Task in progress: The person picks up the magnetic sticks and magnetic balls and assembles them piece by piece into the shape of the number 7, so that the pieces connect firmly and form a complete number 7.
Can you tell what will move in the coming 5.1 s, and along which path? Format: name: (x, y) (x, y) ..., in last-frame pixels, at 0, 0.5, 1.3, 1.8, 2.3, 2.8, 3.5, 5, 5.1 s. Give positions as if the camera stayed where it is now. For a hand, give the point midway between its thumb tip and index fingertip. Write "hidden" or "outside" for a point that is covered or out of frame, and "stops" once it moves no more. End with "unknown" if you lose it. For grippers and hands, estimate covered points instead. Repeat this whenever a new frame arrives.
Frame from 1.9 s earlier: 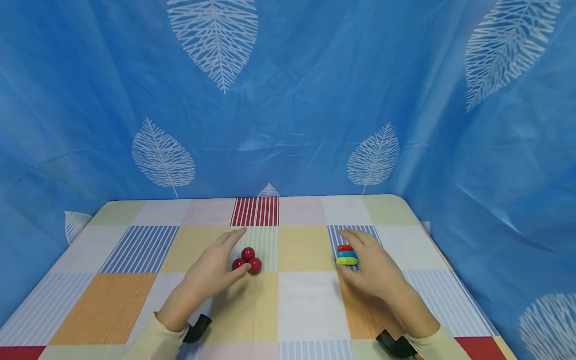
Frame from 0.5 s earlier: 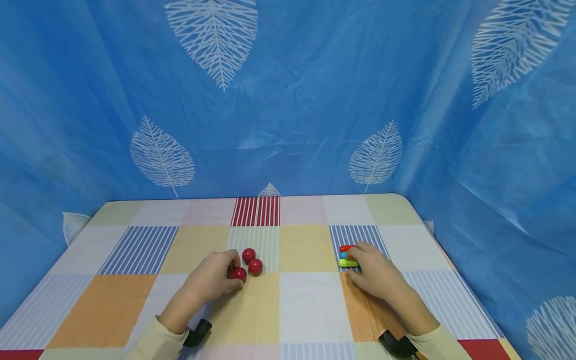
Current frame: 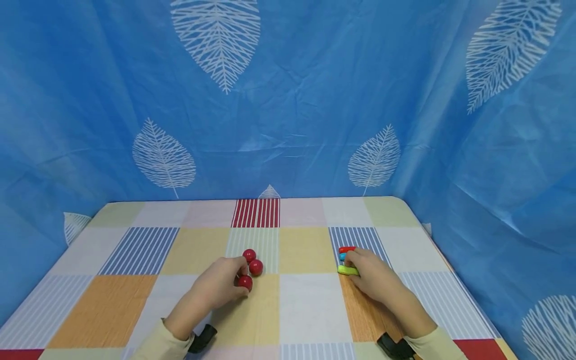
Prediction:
red magnetic ball: (245, 283) (249, 289) (255, 295) (255, 295) (255, 296) (255, 296) (254, 296) stops
yellow-green magnetic stick: (348, 270) (348, 275) (335, 282) (322, 289) (306, 294) (293, 297) (275, 300) (269, 296) (269, 296)
left hand: (248, 287) (254, 293) (258, 301) (257, 301) (258, 302) (257, 302) (257, 301) (252, 304) (252, 303)
right hand: (350, 274) (349, 279) (337, 286) (324, 295) (310, 298) (297, 300) (280, 304) (271, 277) (269, 272)

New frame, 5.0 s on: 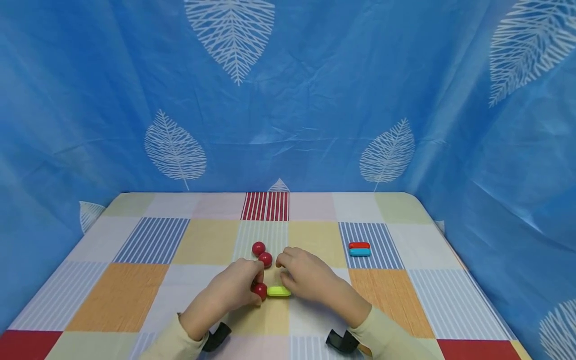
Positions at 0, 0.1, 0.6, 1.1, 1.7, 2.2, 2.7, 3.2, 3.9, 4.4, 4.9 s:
red magnetic ball: (265, 260) (265, 260) (269, 263) (277, 268) (296, 274) (302, 283) (299, 289) stops
right hand: (281, 272) (279, 267) (271, 268) (275, 270) (294, 277) (301, 286) (299, 292) (299, 292) (332, 266) (352, 255) (358, 254)

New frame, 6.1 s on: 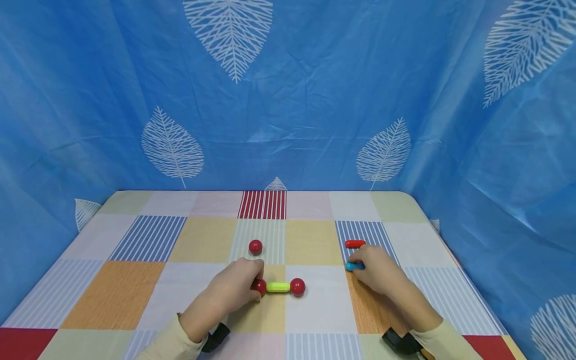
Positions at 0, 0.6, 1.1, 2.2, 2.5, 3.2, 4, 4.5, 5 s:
blue magnetic stick: (355, 266) (345, 272) (337, 284) (317, 309) (311, 311) (297, 306) stops
right hand: (351, 269) (343, 275) (338, 286) (317, 309) (311, 312) (300, 310) (306, 303) (331, 265) (354, 245)

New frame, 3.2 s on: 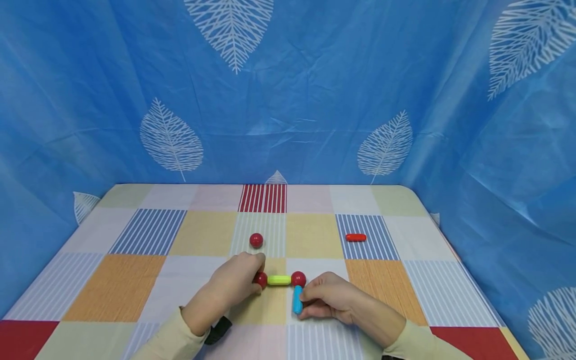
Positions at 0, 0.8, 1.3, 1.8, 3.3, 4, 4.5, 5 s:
red magnetic stick: (356, 237) (356, 237) (356, 237) (354, 238) (346, 268) (331, 294) (325, 319) (311, 331)
right hand: (301, 304) (307, 296) (331, 259) (354, 240) (348, 272) (336, 300) (325, 320) (313, 328)

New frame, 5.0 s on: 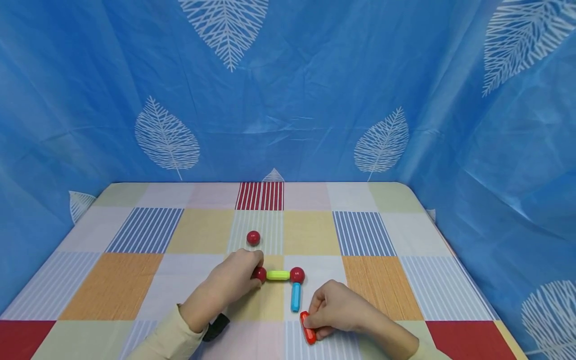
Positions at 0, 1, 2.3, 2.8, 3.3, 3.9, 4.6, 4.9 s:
red magnetic stick: (308, 328) (292, 326) (293, 325) (291, 329) (287, 329) (289, 327) (289, 320) (287, 329)
left hand: (263, 280) (263, 279) (296, 323) (294, 330) (293, 324) (293, 318) (284, 297) (292, 327)
right hand: (310, 325) (297, 324) (295, 289) (294, 298) stops

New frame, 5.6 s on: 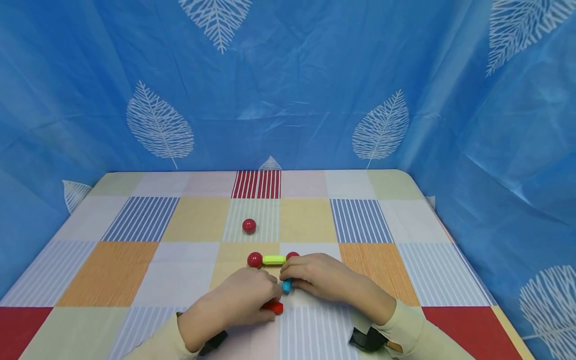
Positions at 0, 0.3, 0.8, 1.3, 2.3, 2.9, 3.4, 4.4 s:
red magnetic ball: (249, 226) (249, 226) (249, 226) (249, 226) (249, 226) (246, 235) (243, 242) (245, 278)
red magnetic stick: (275, 307) (272, 300) (280, 297) (285, 308) (285, 307) (284, 307) (287, 310) (289, 299)
left hand: (274, 314) (271, 308) (279, 306) (283, 304) (250, 224) (246, 238) (244, 244) (248, 283)
right hand: (286, 285) (287, 284) (287, 284) (290, 285) (291, 285) (289, 298) (289, 303) (291, 292)

